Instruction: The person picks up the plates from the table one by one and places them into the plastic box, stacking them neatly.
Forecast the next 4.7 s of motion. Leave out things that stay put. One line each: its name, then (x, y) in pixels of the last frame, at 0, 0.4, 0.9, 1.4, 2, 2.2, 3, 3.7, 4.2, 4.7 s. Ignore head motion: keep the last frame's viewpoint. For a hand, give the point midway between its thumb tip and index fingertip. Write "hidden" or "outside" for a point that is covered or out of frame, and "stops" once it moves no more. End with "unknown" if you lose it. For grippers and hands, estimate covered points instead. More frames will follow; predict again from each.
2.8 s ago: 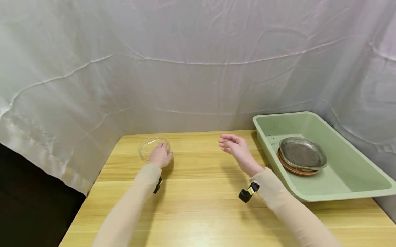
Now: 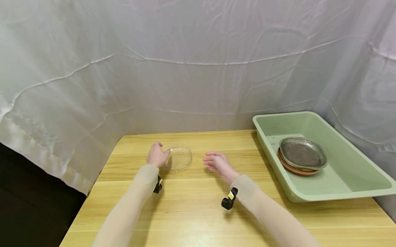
clear glass plate: (176, 158) (177, 158) (177, 158) (181, 158) (185, 161) (187, 161) (200, 160) (214, 152) (219, 148) (221, 148)
left hand: (167, 148) (166, 157) (167, 160) (170, 161) (174, 152) (175, 152) (189, 154) (203, 143) (207, 139) (209, 140)
right hand: (207, 157) (206, 157) (205, 158) (206, 160) (208, 160) (209, 161) (222, 161) (231, 147) (234, 143) (234, 143)

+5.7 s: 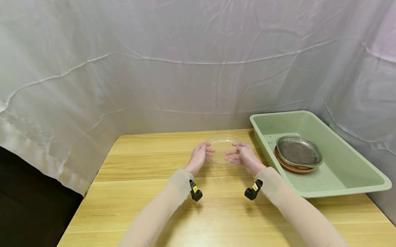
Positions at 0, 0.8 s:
clear glass plate: (222, 150) (236, 142)
right hand: (236, 146) (247, 139)

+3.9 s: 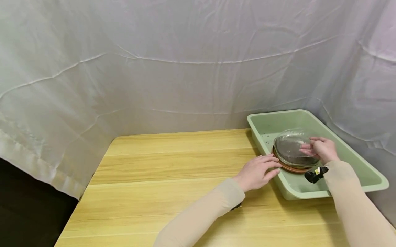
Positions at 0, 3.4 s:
left hand: (282, 168) (258, 158)

